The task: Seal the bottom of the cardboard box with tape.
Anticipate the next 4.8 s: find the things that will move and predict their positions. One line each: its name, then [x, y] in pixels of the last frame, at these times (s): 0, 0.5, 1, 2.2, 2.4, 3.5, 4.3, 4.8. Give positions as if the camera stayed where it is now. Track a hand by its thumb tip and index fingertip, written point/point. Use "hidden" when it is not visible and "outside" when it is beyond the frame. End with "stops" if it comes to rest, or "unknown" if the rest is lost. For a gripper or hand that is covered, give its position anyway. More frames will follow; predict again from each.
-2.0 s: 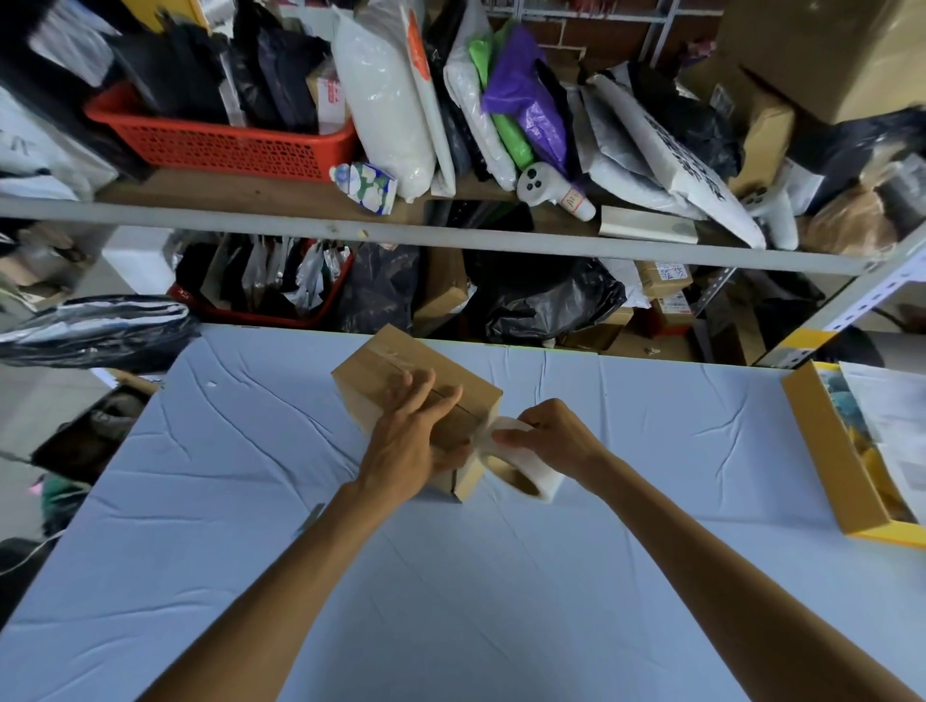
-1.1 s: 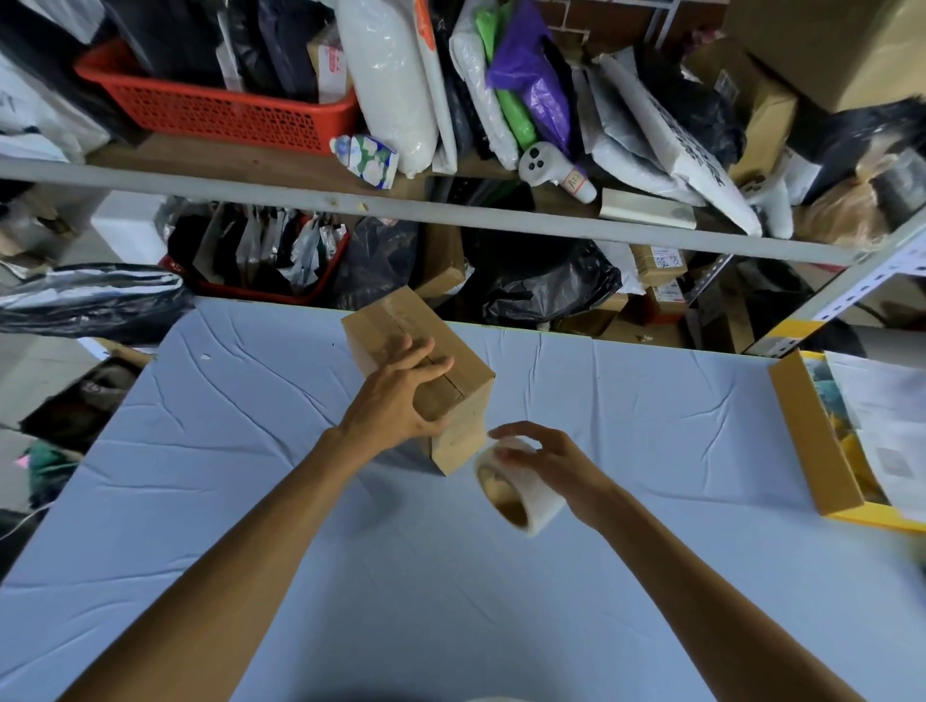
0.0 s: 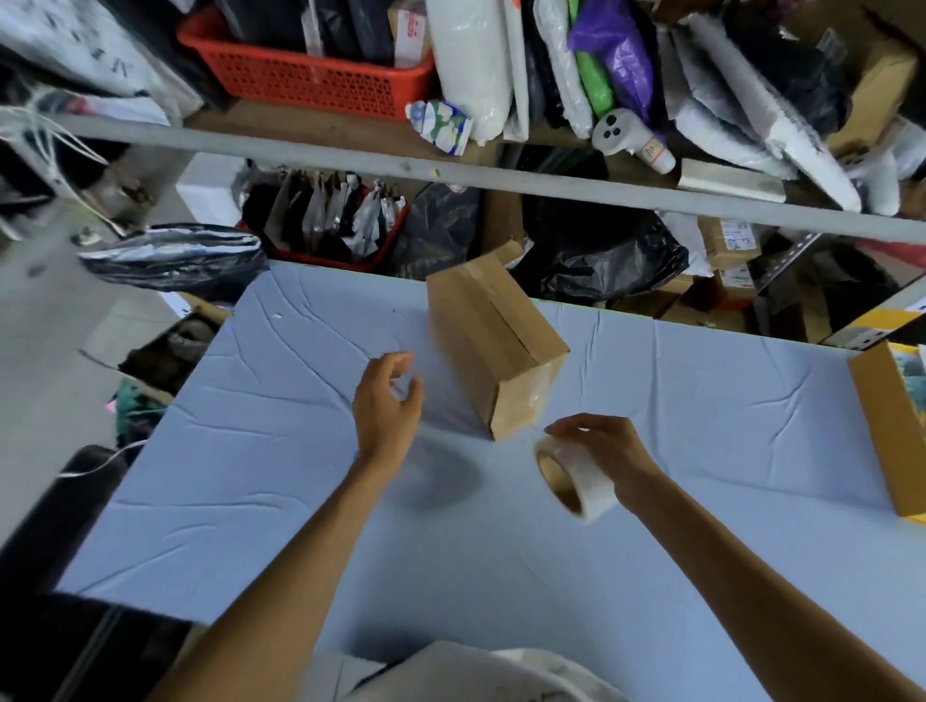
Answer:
small brown cardboard box: [495, 342] [495, 342] [495, 342] [511, 333] [513, 331] [498, 331] stops
roll of clear packing tape: [576, 476] [582, 482] [586, 482] [599, 482] [600, 485] [636, 516] [620, 535] [634, 531]
small blue-handled knife: hidden [376, 463] [446, 424] [556, 399] [554, 401] [540, 395] stops
left hand: [415, 380]/[410, 358] [375, 468]/[366, 461] [455, 415]/[454, 430] [552, 395]/[542, 402] [547, 396]/[540, 404] stops
right hand: [554, 431]/[549, 432] [556, 434]/[553, 435] [558, 435]/[559, 440] [567, 419]/[568, 434] [567, 424]/[568, 434] [602, 474]/[596, 486] [576, 524]/[578, 529] [592, 544]/[586, 527]

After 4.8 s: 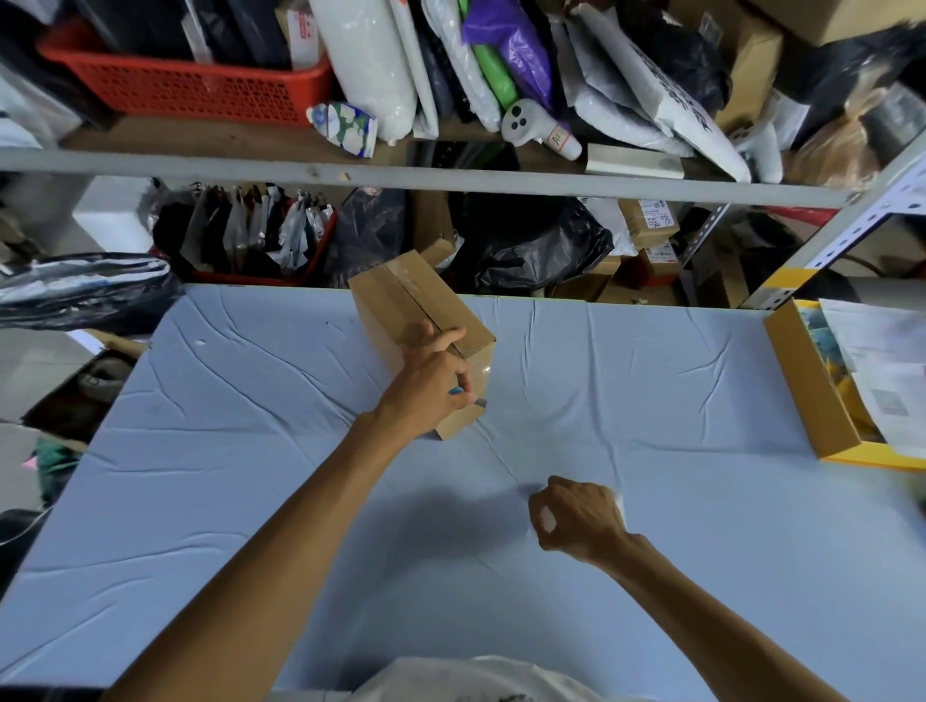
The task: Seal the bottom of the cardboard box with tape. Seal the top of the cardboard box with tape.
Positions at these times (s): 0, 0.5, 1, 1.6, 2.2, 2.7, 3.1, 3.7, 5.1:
small brown cardboard box: [421, 333] [423, 334] [423, 334] [423, 334] [423, 331] [421, 332] [419, 335] [393, 377] [397, 379]
roll of clear packing tape: [579, 512] [559, 470] [552, 488] [550, 491] [550, 491] [550, 491] [550, 491] [550, 491] [536, 324]
small blue-handled knife: [462, 394] [449, 409] [406, 475] [382, 480] stops
left hand: [472, 395]/[467, 395] [468, 408]/[455, 408] [425, 476]/[411, 465] [451, 417]/[390, 357] [471, 373]/[472, 309] [456, 382]/[452, 305] [451, 405]/[451, 305] [436, 410]/[439, 319] [484, 324]/[485, 321]
right hand: [541, 531]/[535, 516] [517, 489]/[536, 425] [520, 519]/[522, 438] [479, 466]/[497, 390] [468, 378]/[487, 357] [464, 371]/[467, 318] [491, 347]/[473, 337] [459, 366]/[477, 323] [520, 369]/[523, 348]

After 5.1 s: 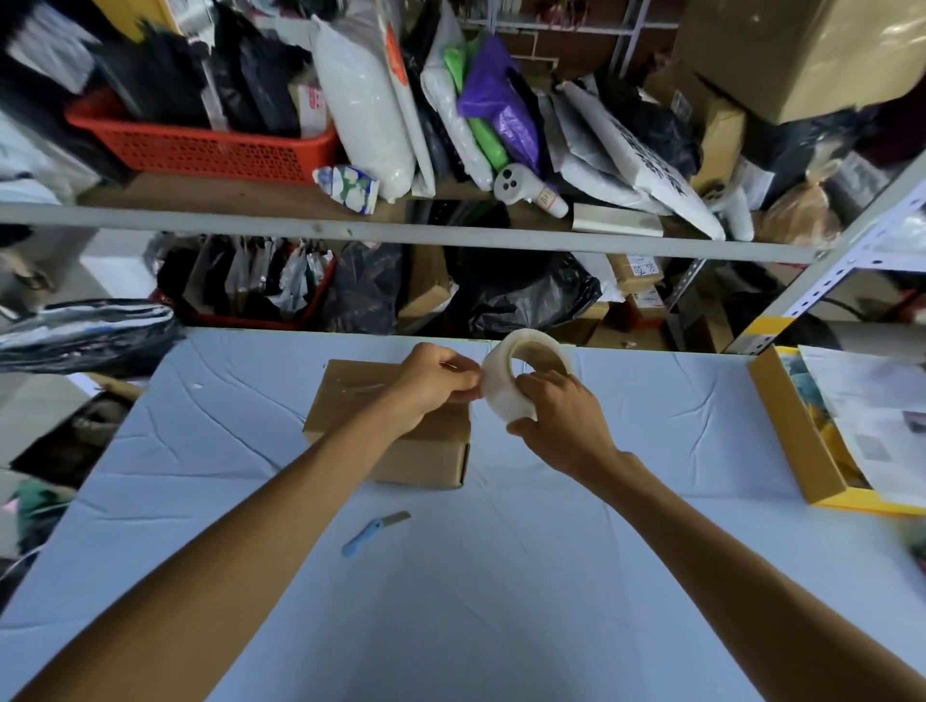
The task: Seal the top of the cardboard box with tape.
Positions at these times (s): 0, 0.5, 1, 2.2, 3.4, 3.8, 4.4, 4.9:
roll of clear packing tape: [527, 376] [524, 375] [530, 380] [526, 426] [536, 424] [529, 443] [487, 481] [477, 507]
left hand: [477, 376]/[478, 372] [472, 389]/[476, 383] [498, 376]/[491, 375] [488, 367]/[476, 357] [481, 388]/[473, 386] [473, 362]/[463, 364] [470, 338]/[464, 334] [477, 368]/[471, 363]
right hand: [512, 419]/[515, 398] [513, 421]/[518, 402] [513, 422]/[520, 399] [500, 400]/[527, 424] [504, 423]/[529, 422] [516, 432]/[514, 433] [483, 426]/[494, 462] [476, 442]/[486, 485]

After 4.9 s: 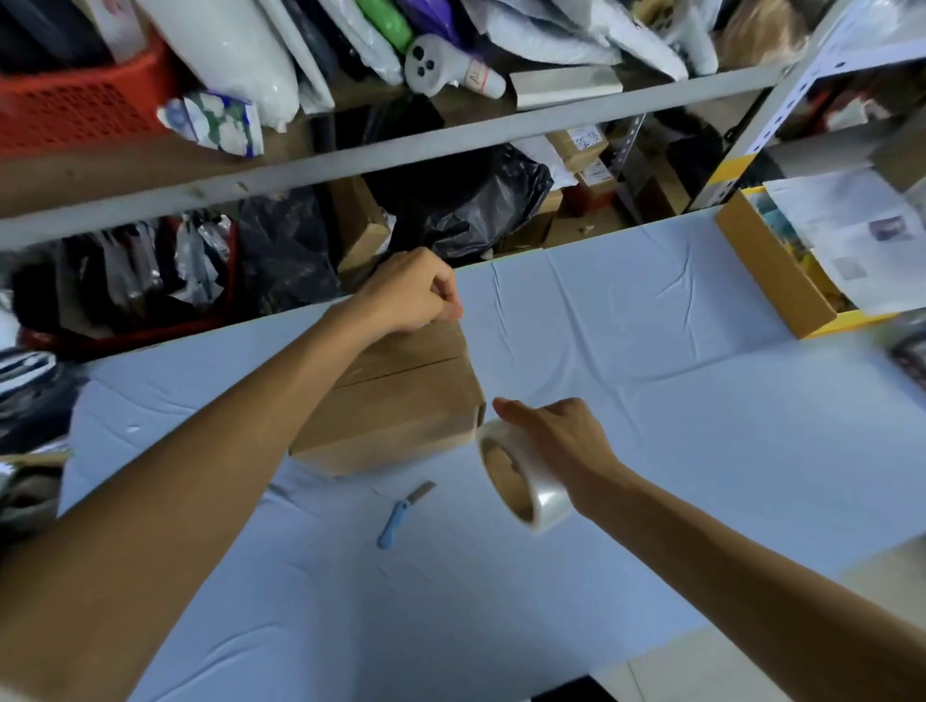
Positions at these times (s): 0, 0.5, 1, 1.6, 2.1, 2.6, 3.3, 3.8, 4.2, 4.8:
small brown cardboard box: [388, 394] [388, 394] [388, 394] [388, 394] [388, 394] [388, 394] [380, 404] [358, 401] [362, 397] [354, 397]
roll of clear packing tape: [522, 473] [517, 459] [509, 455] [513, 451] [512, 452] [513, 449] [516, 448] [504, 389] [524, 425] [522, 415]
left hand: [465, 314]/[456, 311] [463, 307]/[456, 308] [459, 310]/[452, 310] [458, 311]/[448, 294] [464, 310]/[462, 316] [467, 318]/[457, 310] [458, 419]/[476, 363] [454, 386]/[447, 338] [453, 384]/[461, 344] [442, 373]/[456, 346]
right hand: [496, 401]/[519, 442] [493, 394]/[526, 423] [481, 392]/[526, 422] [487, 390]/[523, 425] [483, 390]/[519, 422] [484, 387]/[521, 419] [478, 389]/[522, 417] [475, 369]/[495, 352] [484, 385]/[500, 370] [493, 395]/[501, 368]

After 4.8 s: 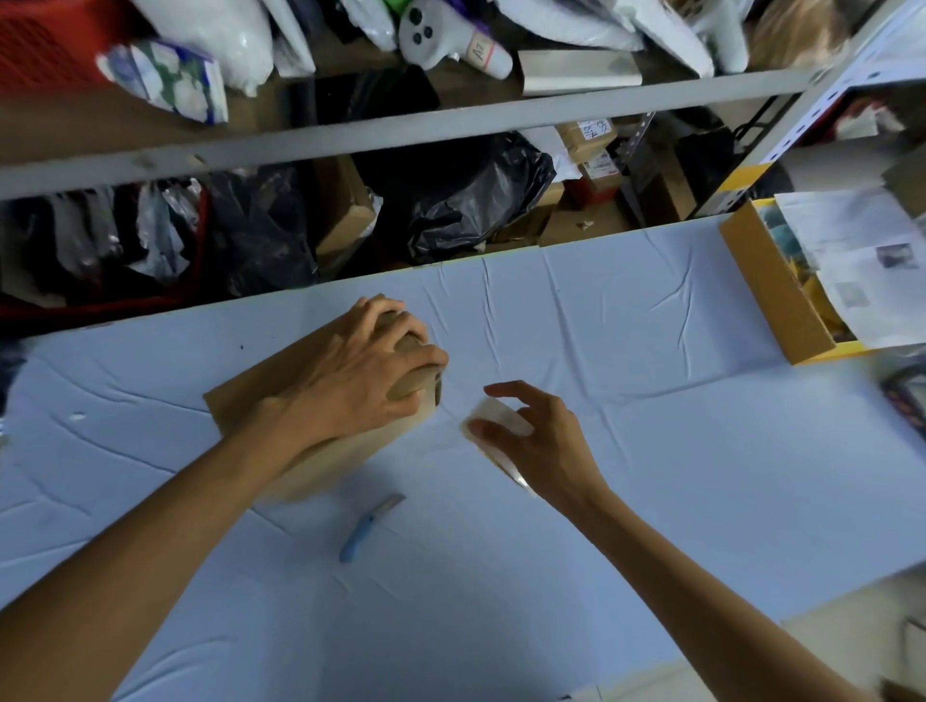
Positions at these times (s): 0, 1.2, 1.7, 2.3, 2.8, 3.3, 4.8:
roll of clear packing tape: [502, 443] [522, 487] [536, 495] [522, 510] [524, 507] [528, 503] [551, 490]
small blue-handled knife: [368, 525] [368, 525] [368, 525] [387, 517] [403, 516] [436, 426] [451, 423]
left hand: [418, 388]/[436, 360] [438, 367]/[433, 361] [441, 364]/[440, 360] [396, 512]/[379, 507] [410, 509]/[394, 523] [444, 418]/[429, 425] [450, 413]/[445, 419]
right hand: [472, 420]/[484, 387] [486, 444]/[493, 420] [492, 457]/[503, 426] [485, 468]/[491, 441] [487, 469]/[494, 439] [496, 462]/[496, 435] [521, 439]/[511, 440]

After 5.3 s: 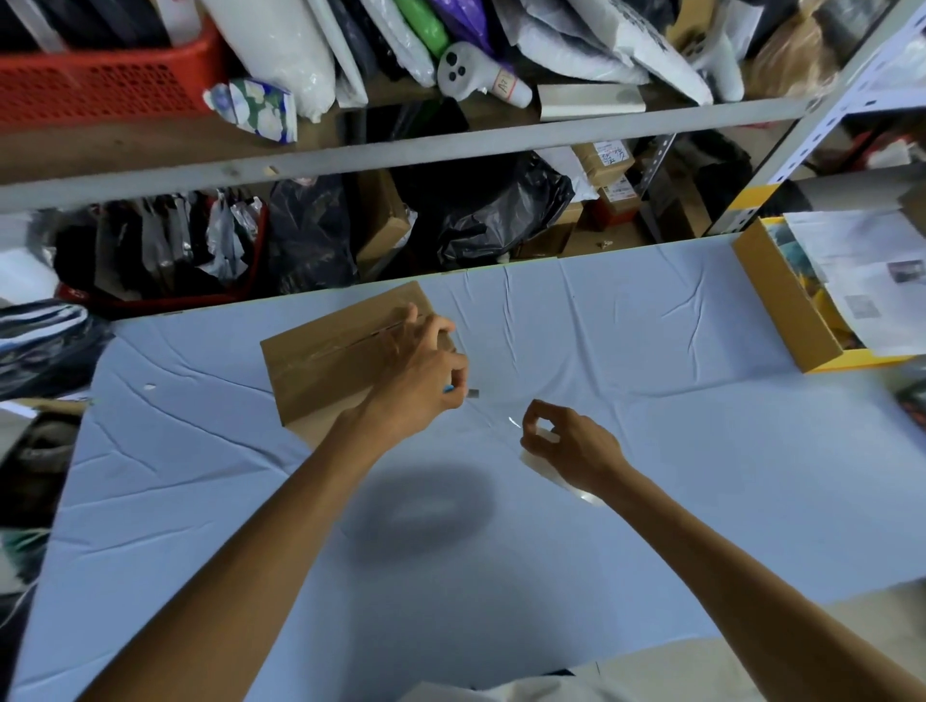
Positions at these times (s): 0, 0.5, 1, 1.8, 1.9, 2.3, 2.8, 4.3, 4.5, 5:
roll of clear packing tape: [563, 463] [558, 460] [549, 403] [533, 430] stops
small blue-handled knife: [457, 392] [454, 394] [438, 418] [436, 449] [434, 453] [422, 466] stops
left hand: [462, 389]/[460, 390] [457, 392]/[458, 393] [456, 415]/[445, 419] [460, 466]/[435, 438] [467, 469]/[452, 436] [450, 332]/[463, 304] [454, 362]/[460, 344] [448, 368]/[429, 295] [426, 383]/[427, 288] [411, 370]/[353, 289]
right hand: [525, 433]/[530, 436] [519, 459]/[513, 381] [500, 423]/[517, 359] [479, 462]/[510, 385] [474, 438]/[504, 368] [465, 358]/[475, 341] [458, 372]/[475, 339] [432, 341]/[443, 363] [437, 338]/[451, 366] [444, 327]/[451, 354]

